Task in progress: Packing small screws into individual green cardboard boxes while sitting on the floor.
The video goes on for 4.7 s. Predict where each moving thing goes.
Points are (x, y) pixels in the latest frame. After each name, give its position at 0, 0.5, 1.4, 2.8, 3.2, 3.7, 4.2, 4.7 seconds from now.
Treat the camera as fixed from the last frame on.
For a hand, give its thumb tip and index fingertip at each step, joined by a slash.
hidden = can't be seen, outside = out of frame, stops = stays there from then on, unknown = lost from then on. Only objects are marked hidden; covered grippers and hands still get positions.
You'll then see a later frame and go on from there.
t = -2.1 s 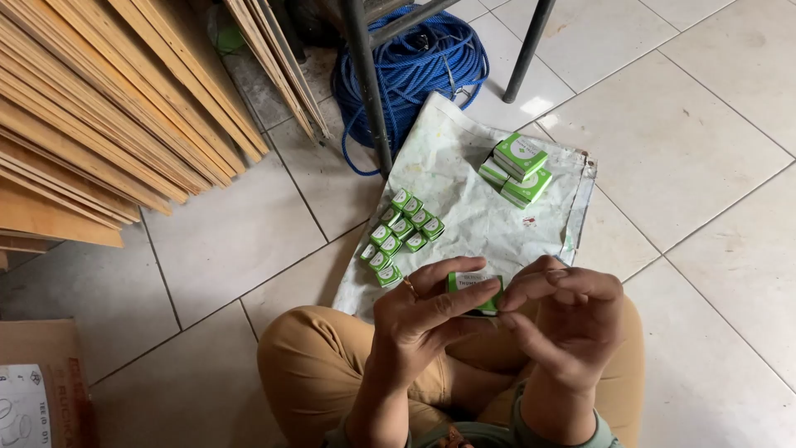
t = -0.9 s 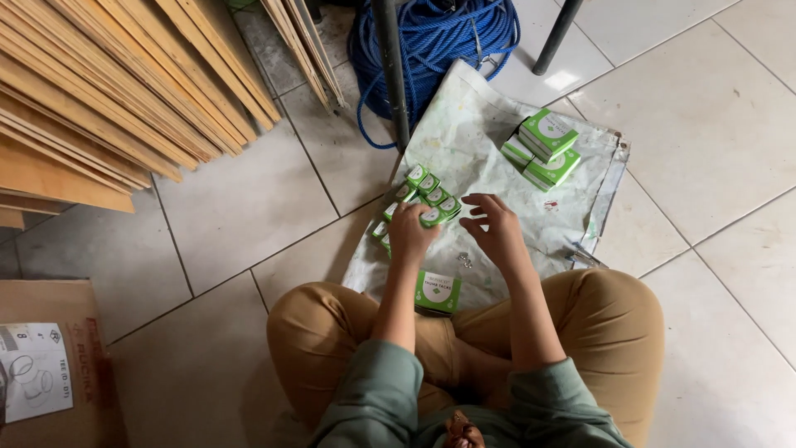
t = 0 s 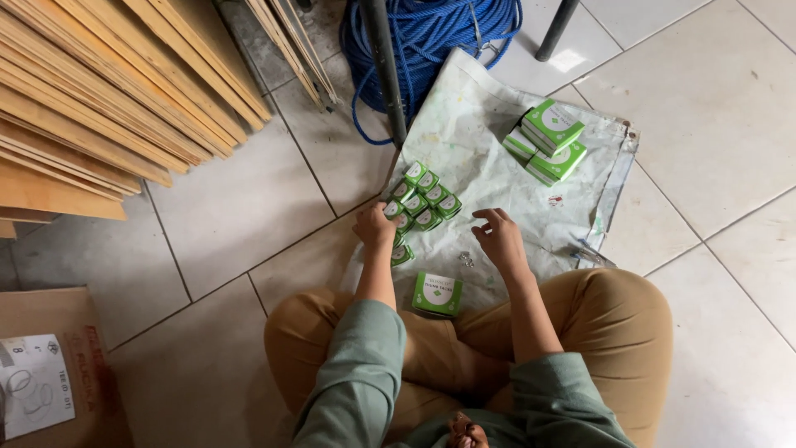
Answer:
small green box: hidden hidden (386, 244) (443, 217) (449, 216) (451, 223) (415, 216) (437, 231)
left hand: (400, 217)/(384, 207) (394, 216)/(377, 207) (395, 238)/(368, 230) (455, 242)/(447, 195) (454, 232)/(453, 183) (455, 228)/(442, 190) (432, 219)/(408, 197) (437, 232)/(434, 221)
right hand: (475, 231)/(475, 216) (478, 238)/(477, 226) (410, 258)/(417, 236) (448, 230)/(455, 218) (456, 228)/(454, 204) (454, 222)/(447, 212) (462, 247)/(463, 234) (461, 252)/(460, 246)

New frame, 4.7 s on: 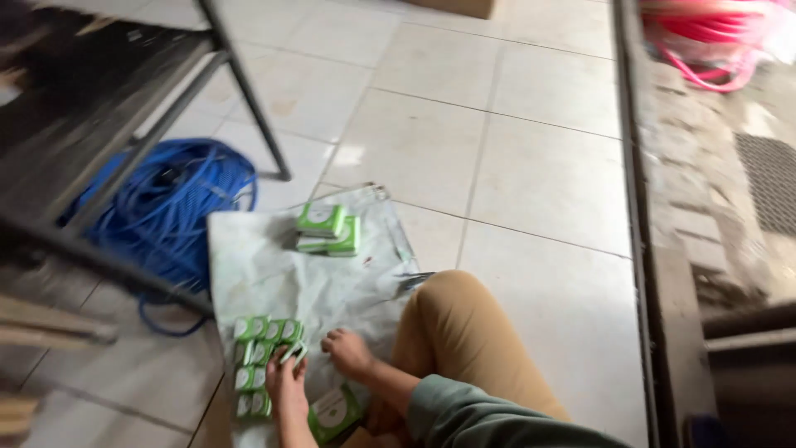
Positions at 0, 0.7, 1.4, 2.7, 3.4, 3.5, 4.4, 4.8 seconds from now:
small green box: (292, 355) (290, 360) (290, 334) (300, 353) (332, 354) (326, 351) (308, 350) (301, 350)
left hand: (293, 356)/(285, 349) (299, 353)/(293, 344) (298, 325)/(287, 319) (310, 346)/(302, 339) (340, 351)/(331, 340) (322, 347)/(318, 342) (312, 343)/(312, 339) (306, 348)/(300, 338)
right hand: (328, 355)/(324, 351) (302, 355)/(302, 352) (299, 335)/(286, 341) (307, 352)/(305, 353) (349, 360)/(342, 357) (344, 353)/(339, 352) (320, 337)/(314, 336) (326, 332)/(319, 329)

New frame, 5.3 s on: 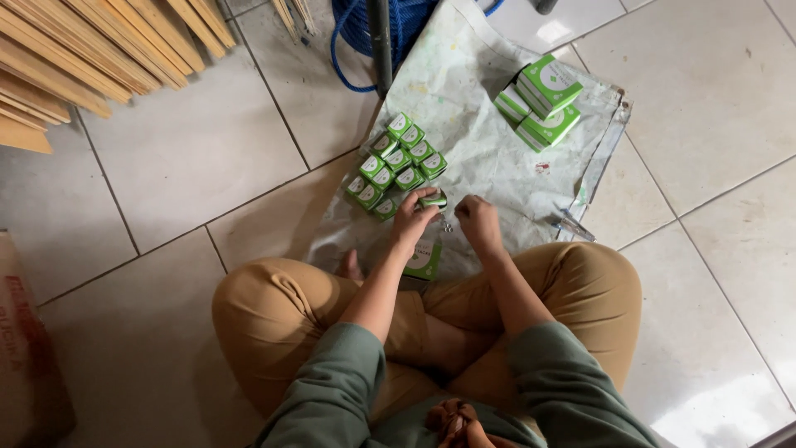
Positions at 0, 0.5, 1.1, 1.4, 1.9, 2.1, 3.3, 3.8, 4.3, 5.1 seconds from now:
small green box: (432, 200) (435, 200) (428, 205) (423, 198) (427, 197) (428, 196) (430, 203) (431, 205) (427, 212) (385, 196)
left hand: (435, 207)/(433, 188) (435, 200)/(442, 188) (420, 190)/(429, 185) (422, 188)/(428, 180) (430, 203)/(435, 183) (432, 207)/(437, 181) (432, 204)/(438, 186) (429, 204)/(433, 191) (439, 218)/(436, 199) (392, 205)/(383, 198)
right hand: (459, 210)/(459, 210) (449, 199)/(447, 195) (443, 205)/(440, 191) (433, 203)/(428, 199) (439, 198)/(438, 191) (443, 196)/(440, 187) (443, 202)/(440, 202) (444, 211)/(435, 208) (440, 217)/(442, 214) (445, 216)/(441, 208)

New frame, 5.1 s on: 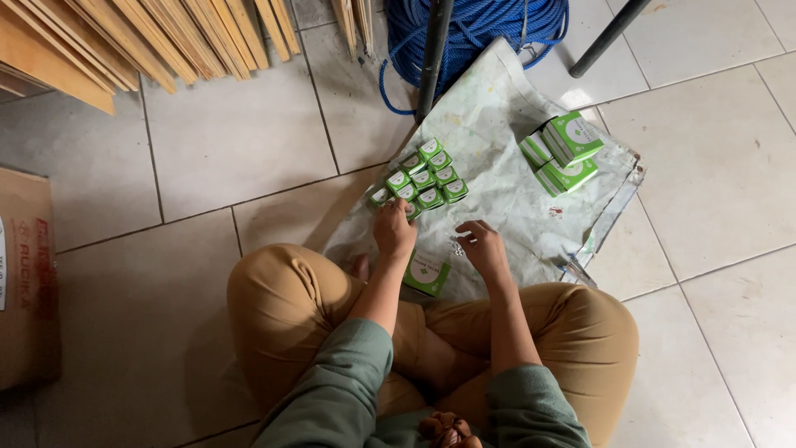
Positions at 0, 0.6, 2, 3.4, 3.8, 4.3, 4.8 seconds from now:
small green box: hidden hidden (406, 220) (458, 226) (467, 227) (457, 211) (449, 199)
large green and white box: (572, 137) (572, 137) (572, 137) (572, 137) (572, 137) (575, 136) (593, 126)
left hand: (411, 220)/(405, 212) (414, 214)/(412, 209) (393, 220)/(398, 214) (457, 237)/(459, 204) (459, 242)/(468, 204) (456, 224)/(451, 193) (459, 211)/(441, 183)
right hand: (460, 239)/(458, 230) (459, 240)/(456, 231) (461, 243)/(458, 238) (462, 228)/(468, 215) (460, 229)/(470, 210) (545, 177)/(577, 164) (590, 136)/(616, 131)

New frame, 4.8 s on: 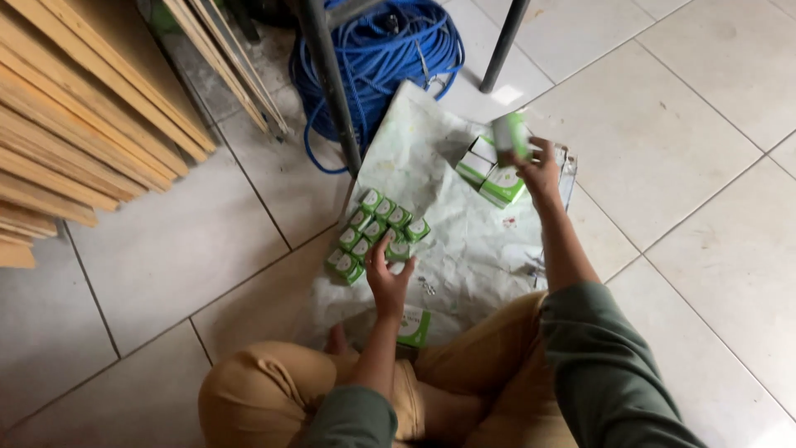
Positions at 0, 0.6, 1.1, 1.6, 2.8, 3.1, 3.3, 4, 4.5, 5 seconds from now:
small green box: (398, 250) (364, 249) (387, 245) (388, 246) (391, 238) (391, 236) (391, 241) (416, 280) (410, 273) (405, 274)
large green and white box: (511, 138) (400, 316) (407, 324) stops
large green and white box: (504, 184) (504, 184) (506, 180) (476, 248) (496, 277) stops
open green and white carton: (479, 161) (479, 161) (479, 161) (479, 161) (476, 155) (477, 198) (480, 232) (485, 240) stops
left hand: (413, 257)/(386, 235) (383, 247)/(355, 234) (399, 252)/(376, 233) (402, 253)/(379, 234) (403, 242)/(382, 225) (407, 244)/(384, 224) (410, 249)/(382, 221) (432, 293)/(418, 253) (411, 283)/(399, 244) (425, 287)/(399, 254)
right hand: (510, 150)/(532, 139) (411, 348)/(405, 291) (497, 205)/(517, 173) (475, 278)/(498, 251) (469, 179)/(486, 150) (479, 225)/(481, 185) (475, 262)/(487, 215) (421, 286)/(425, 271) (408, 275)/(411, 263) (418, 259)/(416, 248)

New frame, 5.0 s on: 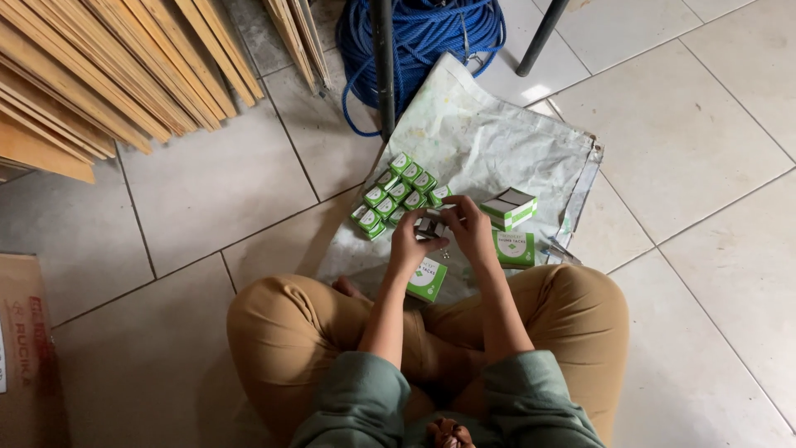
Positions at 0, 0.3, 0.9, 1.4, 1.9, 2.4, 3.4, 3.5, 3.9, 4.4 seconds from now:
small green box: (430, 225) (409, 219) (420, 218) (423, 224) (423, 220) (427, 218) (421, 224) stops
small silver screws: (445, 254) (445, 254) (449, 232) (430, 225) hidden hidden hidden hidden hidden hidden
left hand: (447, 240)/(426, 209) (427, 225)/(394, 212) (436, 232)/(422, 207) (434, 234)/(428, 205) (429, 224)/(434, 207) (421, 222)/(426, 209) (419, 222)/(421, 211) (418, 223)/(420, 211) (431, 232)/(427, 210) (416, 228)/(418, 208)
right hand: (445, 211)/(444, 201) (443, 235)/(447, 230) (447, 232)/(448, 228) (426, 227)/(425, 224) (431, 227)/(428, 223) (435, 226)/(446, 193) (432, 226)/(425, 227) (429, 228)/(425, 228) (428, 228)/(425, 225) (425, 232)/(421, 230)

